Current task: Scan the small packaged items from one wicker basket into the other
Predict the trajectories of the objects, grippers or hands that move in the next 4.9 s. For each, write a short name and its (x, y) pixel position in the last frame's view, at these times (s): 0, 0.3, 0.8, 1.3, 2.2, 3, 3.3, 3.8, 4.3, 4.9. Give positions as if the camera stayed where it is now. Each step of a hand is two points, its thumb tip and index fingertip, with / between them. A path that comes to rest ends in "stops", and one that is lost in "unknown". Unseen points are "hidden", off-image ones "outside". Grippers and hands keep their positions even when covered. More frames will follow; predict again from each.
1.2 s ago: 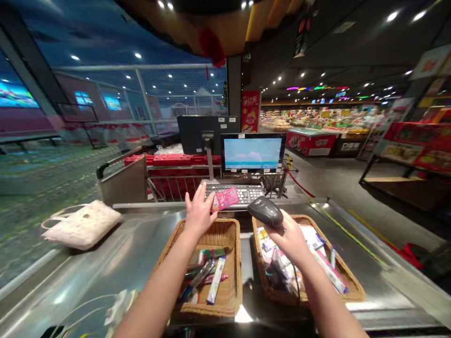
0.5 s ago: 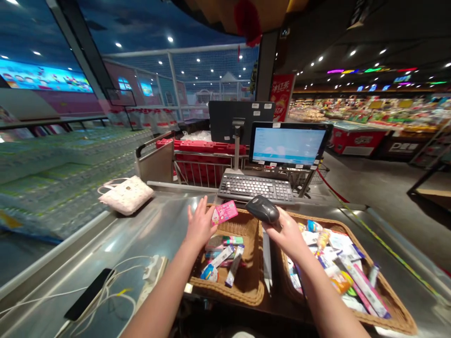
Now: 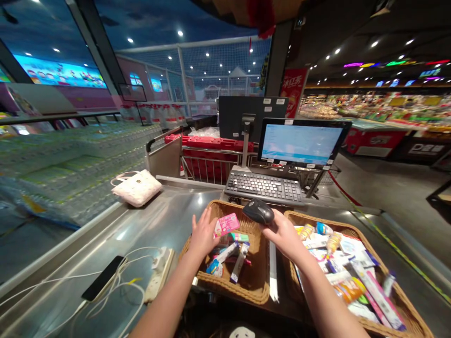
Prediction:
black handheld barcode scanner: (259, 212) (253, 214) (252, 221) (302, 218) (376, 225) (384, 224) (377, 219) (359, 213) (341, 212) (298, 208)
flat pink packet: (228, 223) (224, 232) (220, 244) stops
long white pack with blue end: hidden hidden hidden hidden (312, 234) (322, 196) (320, 186) (303, 176) (286, 174) (252, 185)
left hand: (218, 235)/(218, 221) (216, 244)/(216, 231) (219, 247)/(217, 231) (269, 238)/(268, 226) (303, 236)/(302, 233) (307, 198)/(307, 194) (304, 188)/(304, 183) (286, 178)/(287, 172) (270, 179)/(270, 172) (236, 192)/(237, 186)
right hand: (263, 226)/(259, 218) (258, 228)/(254, 221) (257, 233)/(253, 229) (304, 234)/(300, 230) (375, 241)/(371, 237) (382, 239)/(376, 231) (375, 237)/(371, 227) (358, 229)/(355, 220) (340, 228)/(336, 217) (300, 225)/(297, 215)

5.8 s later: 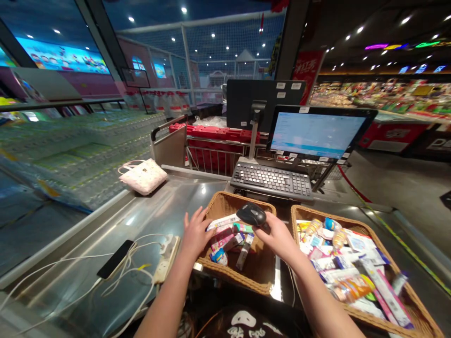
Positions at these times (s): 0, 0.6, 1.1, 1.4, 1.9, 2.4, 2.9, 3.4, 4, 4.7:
black handheld barcode scanner: (252, 215) (243, 221) (288, 219) (357, 224) (398, 231) (399, 228) (373, 216) (332, 214) (322, 217) (314, 216)
long white pack with blue end: (223, 222) (220, 234) (222, 238) stops
yellow twisted lollipop: hidden hidden hidden hidden (360, 233) (359, 220) (347, 190) (308, 181) (294, 182) (286, 185)
left hand: (212, 228)/(214, 224) (210, 236)/(210, 234) (258, 226)/(259, 220) (311, 242)/(313, 235) (339, 246)/(332, 241) (319, 222)/(320, 227) (298, 199)/(298, 201) (272, 192)/(273, 193) (263, 192)/(265, 195) (256, 194)/(258, 197)
right hand: (257, 228)/(253, 223) (248, 233)/(245, 229) (291, 235)/(287, 229) (356, 240)/(352, 236) (398, 249)/(389, 240) (396, 243)/(388, 240) (369, 231)/(366, 228) (331, 231)/(328, 219) (322, 233)/(317, 226) (315, 233)/(310, 225)

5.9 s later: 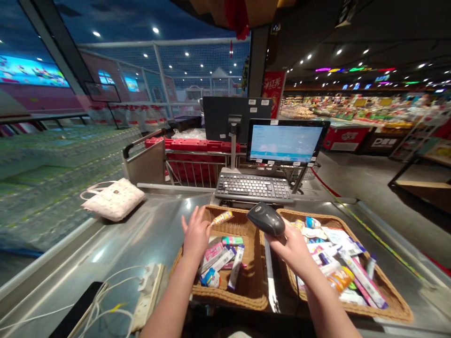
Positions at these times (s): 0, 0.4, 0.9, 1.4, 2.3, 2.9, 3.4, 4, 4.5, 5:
black handheld barcode scanner: (266, 219) (254, 219) (244, 223) (270, 224) (356, 227) (356, 223) (358, 223) (318, 216) (297, 218) (288, 218)
yellow twisted lollipop: (222, 218) (211, 231) (213, 241) stops
yellow twisted lollipop: hidden hidden hidden hidden (295, 225) (297, 224) (300, 198) (268, 188) (252, 189) (243, 189)
left hand: (209, 225)/(211, 229) (201, 236)/(203, 237) (207, 243)/(211, 238) (224, 238)/(222, 233) (296, 228)/(296, 225) (297, 229)/(297, 229) (294, 204)/(296, 208) (262, 195)/(262, 199) (244, 196)/(244, 201) (233, 197)/(235, 200)
right hand: (269, 235)/(266, 230) (257, 234)/(254, 229) (248, 238)/(245, 231) (272, 240)/(270, 237) (359, 245)/(353, 239) (360, 240)/(354, 236) (359, 241)/(354, 235) (321, 233)/(315, 215) (301, 234)/(294, 219) (292, 236)/(285, 220)

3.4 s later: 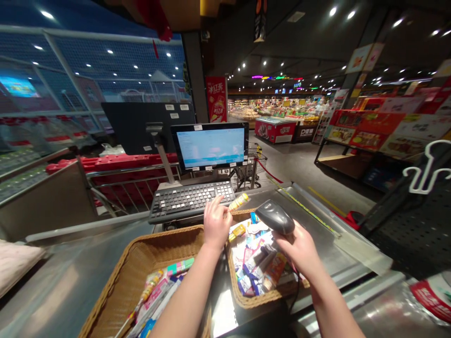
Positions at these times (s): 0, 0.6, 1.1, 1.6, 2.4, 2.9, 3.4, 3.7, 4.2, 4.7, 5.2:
black handheld barcode scanner: (275, 217) (235, 226) (214, 235) (205, 239) (191, 246) (192, 244) (197, 242) (198, 240) (204, 237) (257, 220) (293, 221)
yellow twisted lollipop: (239, 201) (200, 202) (178, 210) (165, 214) (153, 224) (148, 229) (154, 238) (165, 249) (176, 261) stops
left hand: (227, 213)/(229, 216) (185, 216)/(185, 221) (160, 225)/(161, 231) (144, 231)/(147, 235) (126, 243)/(131, 246) (122, 248)/(127, 251) (134, 254)/(137, 258) (148, 259)/(153, 260) (163, 261)/(168, 264) (194, 248)/(195, 244) (253, 234)/(249, 226)
right hand: (276, 235)/(274, 229) (238, 244)/(232, 226) (218, 254)/(212, 238) (208, 260)/(203, 242) (196, 267)/(186, 253) (195, 266)/(191, 258) (197, 262)/(197, 258) (200, 260)/(198, 256) (205, 256)/(204, 254) (253, 239)/(256, 235) (291, 241)/(289, 234)

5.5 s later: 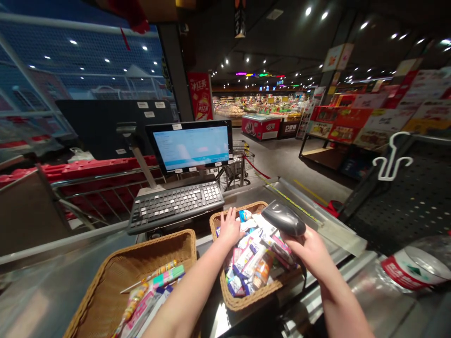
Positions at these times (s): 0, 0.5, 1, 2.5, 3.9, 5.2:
black handheld barcode scanner: (284, 218) (278, 214) (253, 215) (193, 231) (172, 251) (260, 221)
small white and yellow wrapped candy: (246, 225) (239, 222) (213, 210) (147, 207) (138, 271) hidden
left hand: (245, 233)/(240, 227) (234, 231)/(232, 224) (203, 217)/(204, 206) (133, 221)/(134, 206) (129, 280)/(127, 278) (218, 256)/(218, 240)
right hand: (284, 237)/(281, 231) (279, 234)/(276, 227) (253, 233)/(252, 228) (193, 251)/(191, 240) (176, 274)/(175, 265) (257, 244)/(258, 234)

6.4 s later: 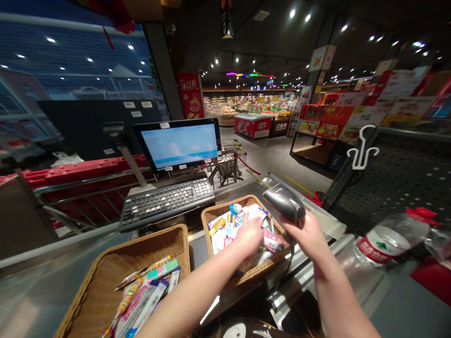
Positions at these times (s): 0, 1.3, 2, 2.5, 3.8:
black handheld barcode scanner: (285, 202) (201, 209) (179, 224) (182, 223) (183, 225)
white pack with purple end: (258, 228) (159, 201) (144, 204) (146, 205) (152, 232)
left hand: (260, 234)/(261, 236) (144, 216)/(143, 213) (126, 220)/(126, 217) (128, 219)/(128, 215) (137, 245)/(138, 242)
right hand: (279, 217)/(280, 212) (201, 226)/(199, 217) (184, 240)/(178, 233) (187, 238)/(179, 230) (188, 241)/(182, 230)

